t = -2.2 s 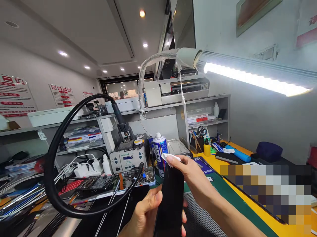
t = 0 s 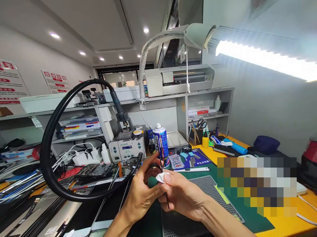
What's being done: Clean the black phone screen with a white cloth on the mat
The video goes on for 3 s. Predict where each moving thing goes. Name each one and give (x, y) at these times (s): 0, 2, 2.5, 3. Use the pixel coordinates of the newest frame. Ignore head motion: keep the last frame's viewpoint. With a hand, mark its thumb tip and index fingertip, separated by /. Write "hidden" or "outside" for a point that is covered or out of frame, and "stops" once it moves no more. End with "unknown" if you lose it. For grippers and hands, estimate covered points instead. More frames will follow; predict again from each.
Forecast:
black phone screen: (163, 172) (149, 182) (149, 185) (150, 191)
white cloth: (161, 178) (175, 210) (177, 198) (171, 200)
left hand: (164, 184)/(157, 155) (134, 192)/(159, 161) (136, 189)/(161, 160) (136, 191)/(164, 164)
right hand: (163, 178)/(158, 180) (177, 208)/(170, 186) (175, 194)/(170, 192) (166, 194)/(161, 210)

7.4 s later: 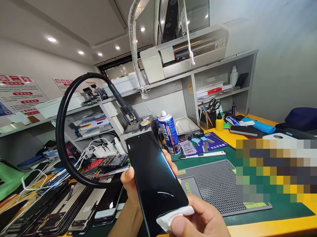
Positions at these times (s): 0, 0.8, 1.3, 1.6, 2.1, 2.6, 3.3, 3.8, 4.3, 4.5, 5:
black phone screen: (157, 179) (158, 173) (162, 161) (163, 159) (159, 159) (158, 158) (174, 167) (185, 177) (188, 177) (188, 176) (189, 180)
white cloth: hidden hidden (177, 178) (178, 171) (176, 169) (181, 180) (190, 184) (194, 179) (198, 178) (197, 176) (196, 170)

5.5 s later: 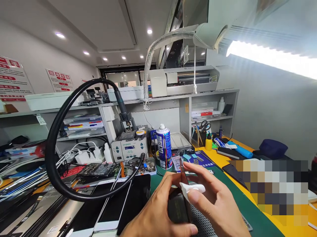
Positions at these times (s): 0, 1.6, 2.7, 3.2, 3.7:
black phone screen: (186, 196) (176, 190) (167, 184) (168, 182) (165, 175)
white cloth: (191, 189) (197, 154) (179, 189) (177, 189) (173, 195)
left hand: (193, 236)/(188, 179) (162, 172)/(195, 203) (159, 166)/(183, 184) (159, 166)/(175, 169) (154, 162)/(174, 165)
right hand: (186, 188)/(182, 166) (201, 151)/(184, 161) (182, 189)/(175, 186) (178, 190)/(177, 192) (174, 195)/(172, 205)

